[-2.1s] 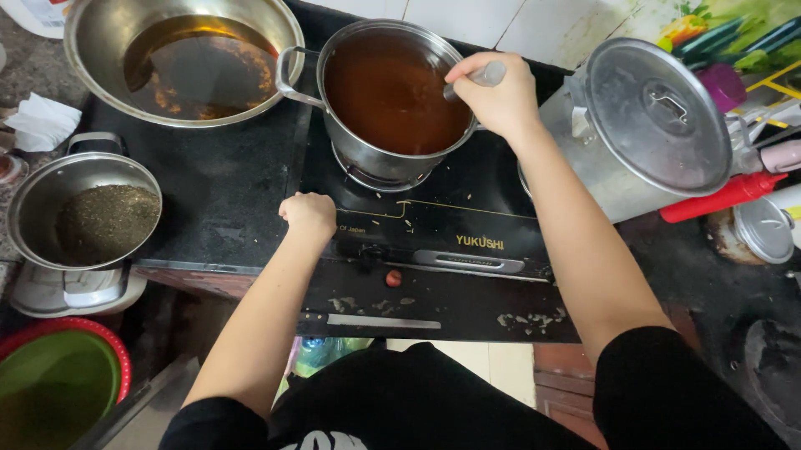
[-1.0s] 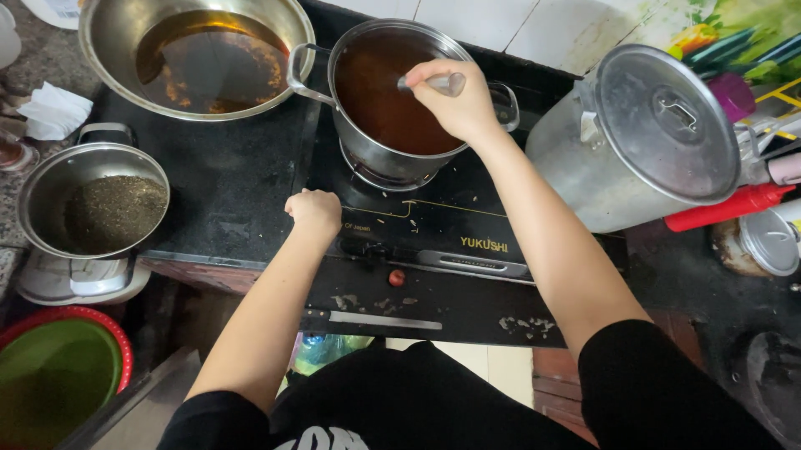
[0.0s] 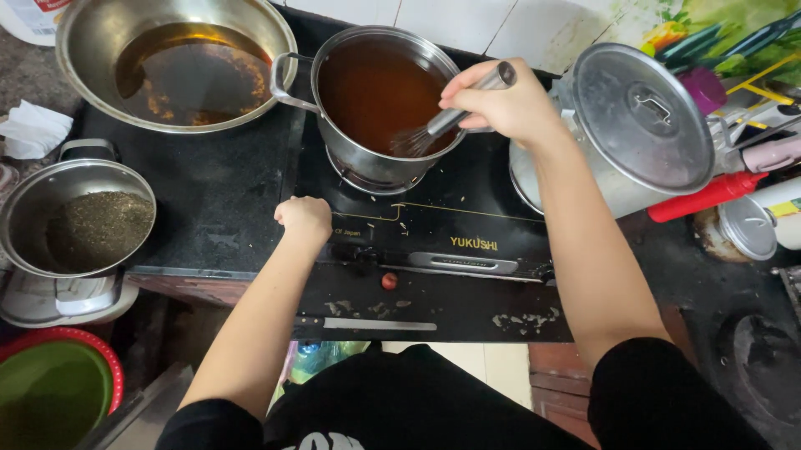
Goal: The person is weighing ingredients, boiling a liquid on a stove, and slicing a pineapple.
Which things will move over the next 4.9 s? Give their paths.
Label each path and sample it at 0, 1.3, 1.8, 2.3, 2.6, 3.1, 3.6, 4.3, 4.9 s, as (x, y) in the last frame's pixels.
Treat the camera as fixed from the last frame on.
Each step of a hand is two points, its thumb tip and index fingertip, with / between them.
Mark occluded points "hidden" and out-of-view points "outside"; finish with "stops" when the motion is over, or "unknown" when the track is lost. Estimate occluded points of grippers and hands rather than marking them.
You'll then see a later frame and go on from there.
metal whisk: (444, 120) (443, 93) (424, 102) (405, 92) (392, 88) (436, 78) (446, 98) (405, 94) (450, 119)
right hand: (451, 98)/(446, 96) (430, 90)/(425, 88) (417, 75)/(408, 77) (416, 59)/(405, 53) (400, 73)/(393, 66) (425, 79)/(420, 72) (443, 64)/(437, 65) (413, 90)/(410, 85) (449, 115)/(447, 112)

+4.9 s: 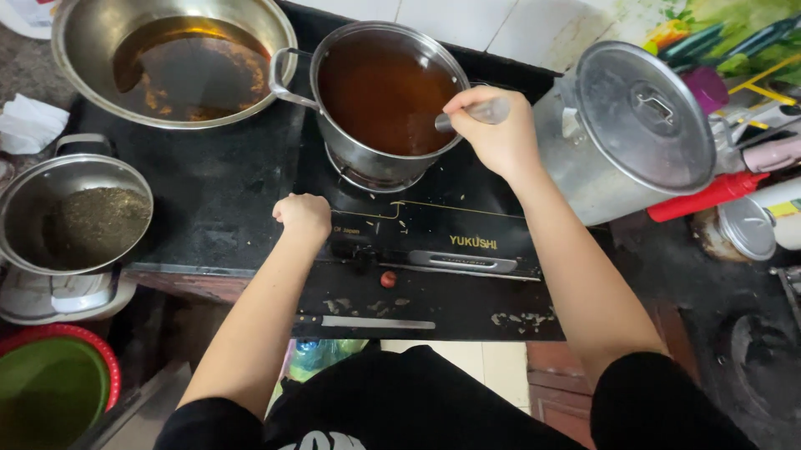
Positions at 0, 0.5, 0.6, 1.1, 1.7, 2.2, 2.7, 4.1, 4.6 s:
metal whisk: (453, 120) (481, 127) (481, 136) (468, 141) (439, 144) (473, 149) (464, 136) outside outside
left hand: (312, 217)/(305, 213) (314, 219)/(308, 213) (315, 218)/(309, 212) (317, 218)/(312, 211) (319, 220)/(313, 214) (317, 216)/(312, 210) (331, 216)/(316, 205) outside outside/(783, 396)
right hand: (453, 116)/(450, 113) (519, 154)/(527, 153) (526, 165)/(535, 165) (512, 173)/(520, 173) (446, 178)/(460, 186) (508, 180)/(520, 189) (507, 174)/(507, 182) outside outside

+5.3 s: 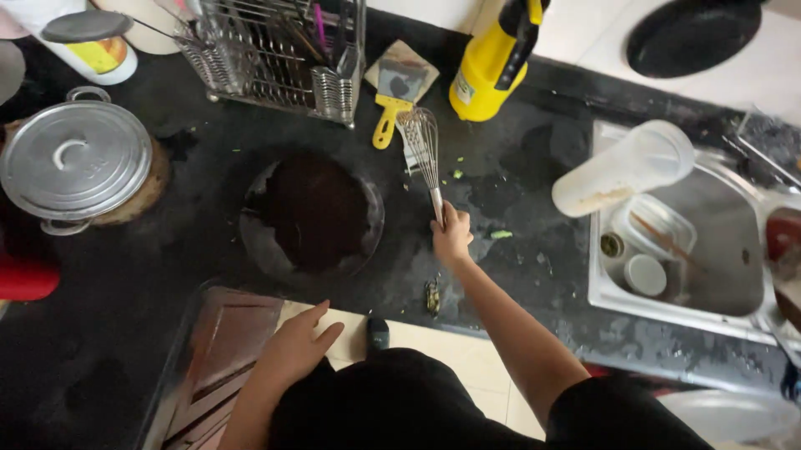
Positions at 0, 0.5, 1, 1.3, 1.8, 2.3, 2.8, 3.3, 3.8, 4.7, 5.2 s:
metal whisk: (431, 175) (439, 195) (504, 255) stops
large knife with wooden handle: hidden (393, 36) (393, 36) (393, 36) (421, 31) (349, 101) (228, 217) (169, 255) (143, 326) (93, 361) (95, 358)
clear plastic bag: hidden outside outside outside outside (40, 260) (25, 285) (20, 330) (12, 342) (54, 332) (73, 355)
peeled pineapple chunk: hidden outside outside outside outside outside outside outside outside (78, 324) (88, 331)
left hand: (340, 327)/(326, 303) (314, 305)/(309, 292) (230, 209)/(228, 210) (216, 231)/(214, 224) (0, 271)/outside (84, 295)/(67, 297) (103, 292)/(51, 277) (82, 315)/(28, 311) (94, 332)/(22, 360) (95, 374)/(33, 364) (123, 350)/(40, 344)
right hand: (433, 225)/(443, 203) (435, 228)/(462, 204) (401, 66)/(408, 37) (426, 31)/outside (424, 10)/outside unknown

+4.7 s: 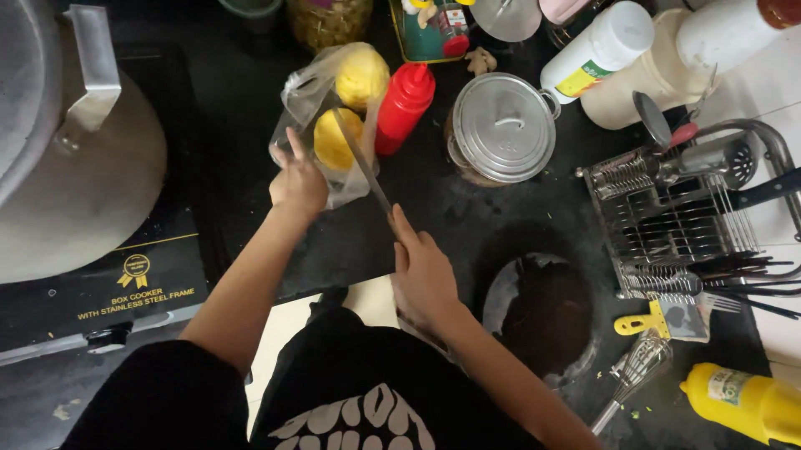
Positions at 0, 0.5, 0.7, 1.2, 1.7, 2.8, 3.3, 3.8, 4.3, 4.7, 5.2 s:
large knife with wooden handle: (373, 181) (362, 177) (355, 181) (349, 172) (362, 194) (352, 197) (389, 217) (590, 335) (623, 337) (596, 314) (580, 305)
clear plastic bag: (325, 131) (322, 159) stops
peeled pineapple chunk: (337, 138) (336, 147) (334, 151) (329, 145) (334, 153) (300, 156) (324, 185) (507, 267) (575, 257) (587, 276) (580, 276)
left hand: (316, 178)/(295, 138) (342, 178)/(308, 129) (338, 183)/(308, 129) (337, 182)/(308, 129) (337, 185)/(313, 134) (304, 154)/(271, 133) (328, 199)/(303, 163) (502, 273)/(501, 233) (568, 279)/(596, 271) (561, 293)/(589, 253) (557, 293)/(585, 253)
right hand: (397, 248)/(397, 202) (391, 247)/(389, 205) (384, 246)/(380, 203) (373, 239)/(373, 201) (375, 245)/(388, 227) (381, 261)/(395, 254) (418, 282)/(421, 270) (548, 383)/(560, 387) (584, 383)/(596, 378) (574, 370)/(582, 369) (564, 357)/(574, 365)

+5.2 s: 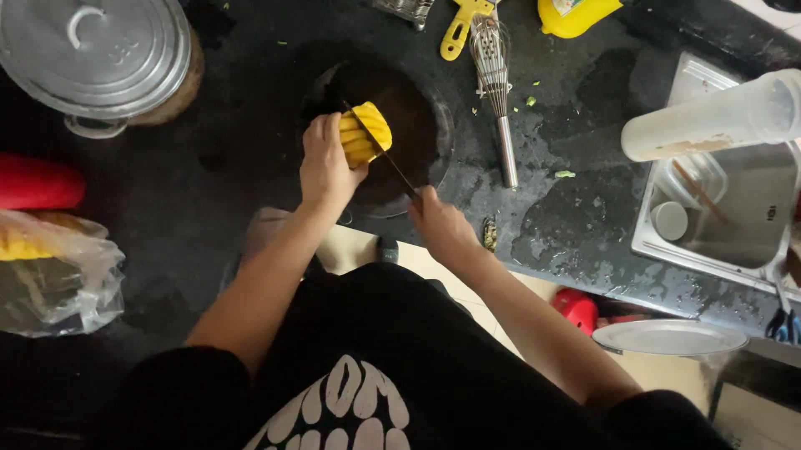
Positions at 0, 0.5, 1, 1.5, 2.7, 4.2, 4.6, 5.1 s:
large knife with wooden handle: (386, 156) (381, 161) (372, 157) (381, 150) (347, 170) (351, 172) (333, 166) (350, 176)
peeled pineapple chunk: (360, 134) (360, 133) (352, 141) (344, 145) (317, 147) (311, 149) stops
left hand: (364, 164)/(338, 113) (361, 163)/(338, 113) (353, 172)/(331, 117) (348, 177)/(334, 121) (313, 158)/(310, 152) (311, 161)/(308, 151) (311, 163)/(306, 156) (306, 167)/(305, 155)
right hand: (413, 208)/(429, 205) (395, 204)/(410, 198) (400, 208)/(413, 206) (402, 205)/(412, 188) (387, 216)/(385, 197) (382, 215)/(382, 193) (367, 212)/(368, 193) (382, 221)/(383, 200)

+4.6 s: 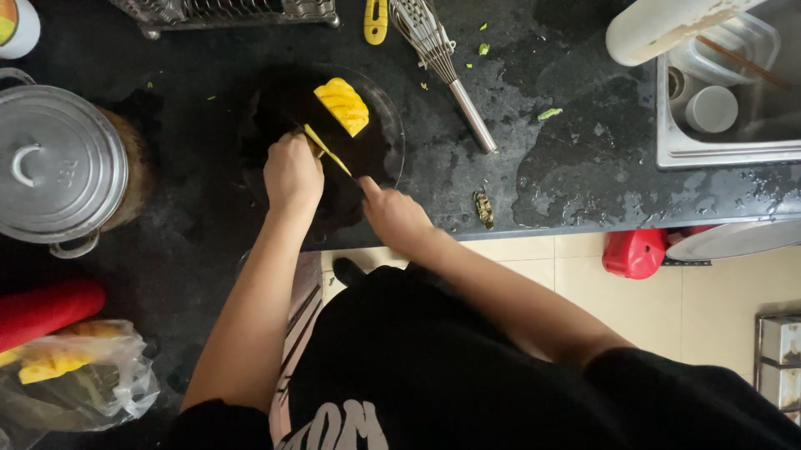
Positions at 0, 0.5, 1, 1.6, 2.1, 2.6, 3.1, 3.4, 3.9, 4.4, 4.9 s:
large knife with wooden handle: (330, 156) (342, 169) (332, 157) (340, 168) (325, 156) (340, 162) (345, 169) (326, 147) (343, 162) (340, 154) (342, 132)
left hand: (310, 155)/(305, 148) (306, 159)/(305, 147) (310, 157)/(306, 149) (307, 156)/(304, 147) (311, 151)/(306, 152) (316, 160)/(310, 150) (312, 159)/(314, 151) (318, 155)/(311, 152) (319, 159)/(317, 151) (324, 157)/(322, 149) (327, 150)/(322, 144)
right hand: (368, 201)/(369, 181) (377, 213)/(378, 191) (365, 204)/(365, 183) (372, 210)/(375, 191) (357, 199)/(358, 182) (377, 215)/(379, 193) (381, 219)/(382, 197) (357, 196)/(359, 178) (375, 212)/(380, 196) (368, 209)/(374, 193) (365, 181)/(370, 169)

